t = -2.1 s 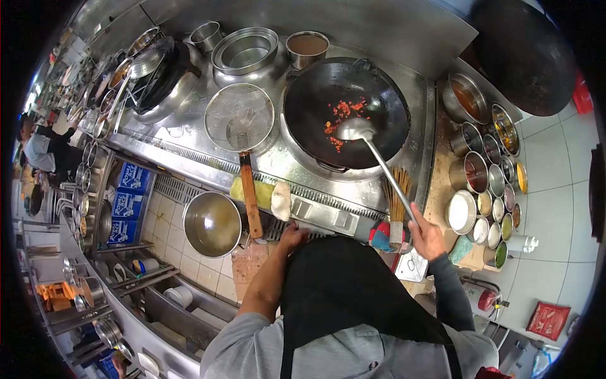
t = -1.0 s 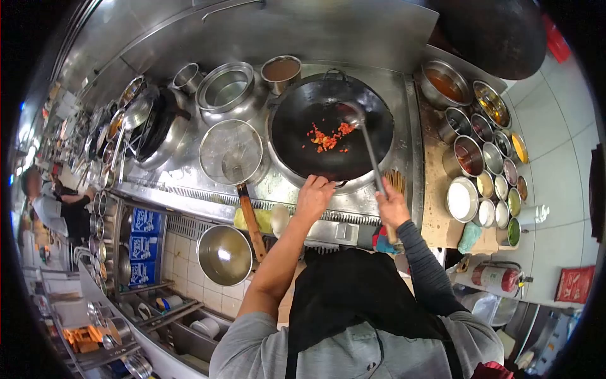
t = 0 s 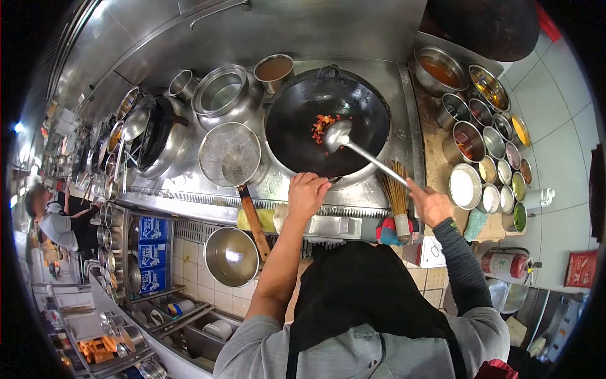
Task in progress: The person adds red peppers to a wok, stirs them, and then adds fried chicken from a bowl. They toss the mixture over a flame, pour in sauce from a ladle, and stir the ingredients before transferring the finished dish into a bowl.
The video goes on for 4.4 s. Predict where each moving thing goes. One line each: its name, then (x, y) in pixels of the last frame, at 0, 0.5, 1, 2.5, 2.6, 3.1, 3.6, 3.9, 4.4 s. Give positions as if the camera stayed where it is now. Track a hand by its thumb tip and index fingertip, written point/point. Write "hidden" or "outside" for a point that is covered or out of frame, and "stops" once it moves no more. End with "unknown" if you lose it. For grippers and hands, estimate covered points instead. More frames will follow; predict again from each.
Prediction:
long-handled steel ladle: (370, 158) (363, 155) (355, 144) (397, 170) (394, 181) (375, 148) (350, 145) (369, 139) (369, 142)
right hand: (413, 198)/(411, 178) (399, 195)/(396, 182) (377, 189)/(378, 182) (438, 210)/(435, 193) (436, 217)/(433, 200) (389, 194)/(393, 180) (374, 181)/(376, 172) (389, 179)/(391, 162) (392, 180)/(393, 163)

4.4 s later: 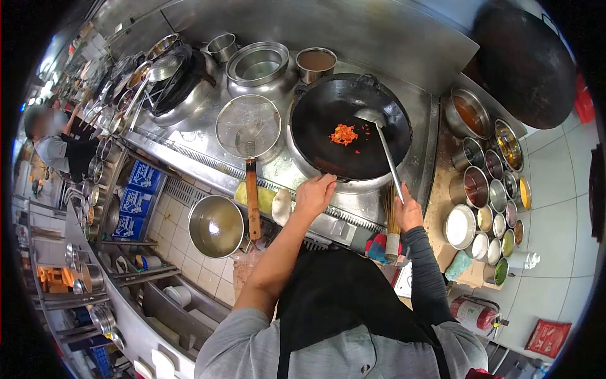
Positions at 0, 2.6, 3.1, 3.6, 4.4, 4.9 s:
long-handled steel ladle: (388, 156) (385, 166) (202, 319) outside outside outside
left hand: (334, 184)/(332, 181) (273, 323)/(273, 324) (236, 369)/(227, 371) outside stops
right hand: (399, 198)/(404, 183) (394, 207)/(392, 200) (272, 350)/(258, 337) outside outside outside

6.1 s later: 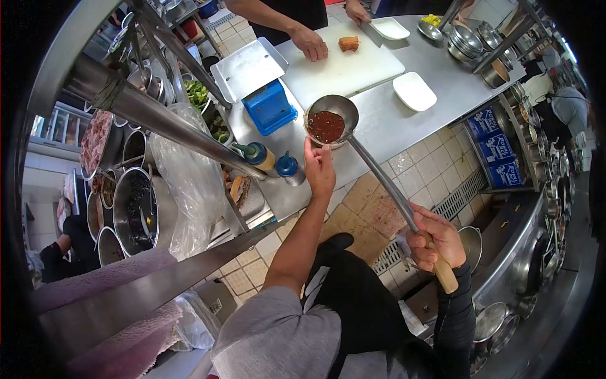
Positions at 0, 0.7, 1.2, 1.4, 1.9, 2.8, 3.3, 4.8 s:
long-handled steel ladle: (377, 171) (379, 169) (373, 171) (377, 170) (385, 170) (397, 171) (404, 180) (472, 359)
left hand: (326, 146)/(310, 138) (336, 170)/(324, 157) (332, 161)/(315, 138) (332, 161)/(315, 137) (334, 164)/(315, 143) (335, 164)/(327, 156) stops
right hand: (421, 216)/(407, 205) (410, 225)/(400, 208) (401, 220)/(395, 202) (411, 215)/(399, 200) (430, 218)/(413, 207) (421, 239)/(412, 214) (422, 250)/(409, 219) outside

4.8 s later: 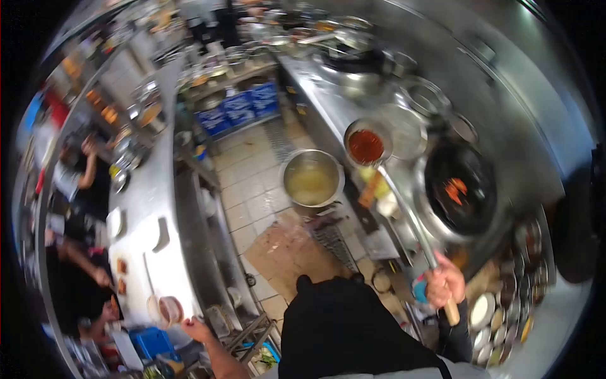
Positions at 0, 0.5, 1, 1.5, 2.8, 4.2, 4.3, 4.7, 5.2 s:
long-handled steel ladle: (401, 202) (477, 216) (477, 214) (459, 199) (166, 316) (162, 319) (163, 319) (164, 309) (332, 203)
left hand: (191, 317)/(188, 320) (192, 313)/(191, 317) (194, 314)/(192, 316) (201, 319)/(198, 322) (192, 318)/(171, 324) (173, 329)/(148, 339) (155, 327)/(128, 338) (190, 330)/(168, 332) (274, 342)/(271, 340)
right hand: (437, 272)/(428, 247) (471, 239)/(474, 229) (468, 239)/(472, 229) (432, 253)/(430, 250) (194, 321)/(182, 310) (196, 330)/(190, 325) (197, 329)/(191, 325) (207, 320)/(196, 318) (390, 270)/(366, 255)

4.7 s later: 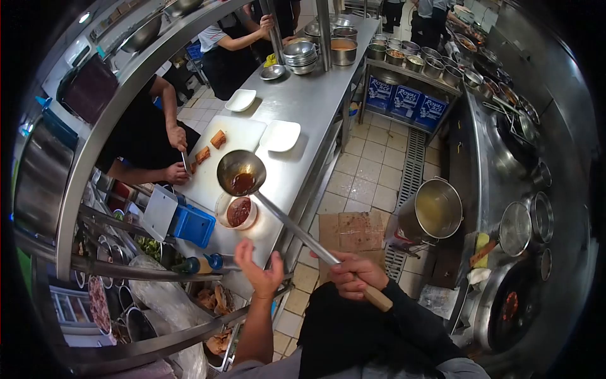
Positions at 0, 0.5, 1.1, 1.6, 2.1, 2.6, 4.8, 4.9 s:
long-handled steel ladle: (289, 223) (486, 248) (515, 335) (507, 330) (506, 335) (511, 332) (547, 279) (553, 273)
left hand: (275, 255)/(252, 242) (297, 308)/(294, 304) (355, 273)/(354, 269) (330, 292)/(330, 293) (363, 279)/(361, 274) (421, 295)/(421, 284) (442, 253)/(435, 251) (445, 255)/(437, 252)
right hand: (339, 269)/(319, 256) (482, 322)/(475, 301) (500, 346)/(502, 343) (484, 362)/(496, 352) (481, 360)/(492, 355) (487, 354)/(495, 351) (541, 290)/(539, 291) (542, 280)/(543, 281)

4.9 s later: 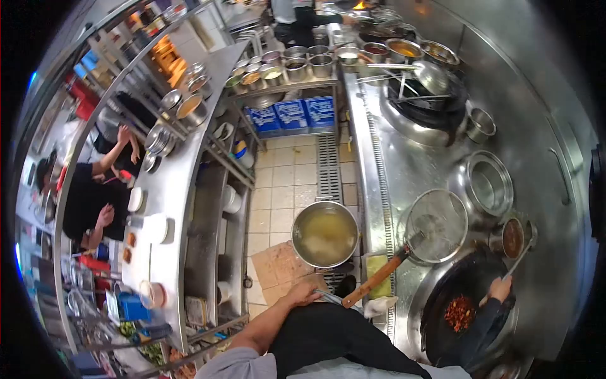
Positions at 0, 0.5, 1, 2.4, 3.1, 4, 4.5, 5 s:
long-handled steel ladle: (519, 260) (493, 215) (492, 206) (491, 210) (387, 313) (413, 375) (400, 369) (400, 369)
left hand: (321, 295)/(315, 292) (319, 298)/(313, 294) (318, 302)/(308, 300) (304, 295)/(304, 291) (237, 314)/(237, 310) (257, 330)/(258, 322) (252, 338)/(249, 333) (230, 358)/(227, 353)
right hand: (500, 275)/(505, 273) (485, 226)/(482, 230) (492, 214)/(490, 214) (458, 253)/(474, 243) (338, 343)/(346, 341) (385, 366)/(388, 370) (342, 366)/(345, 363) (364, 342)/(361, 342)

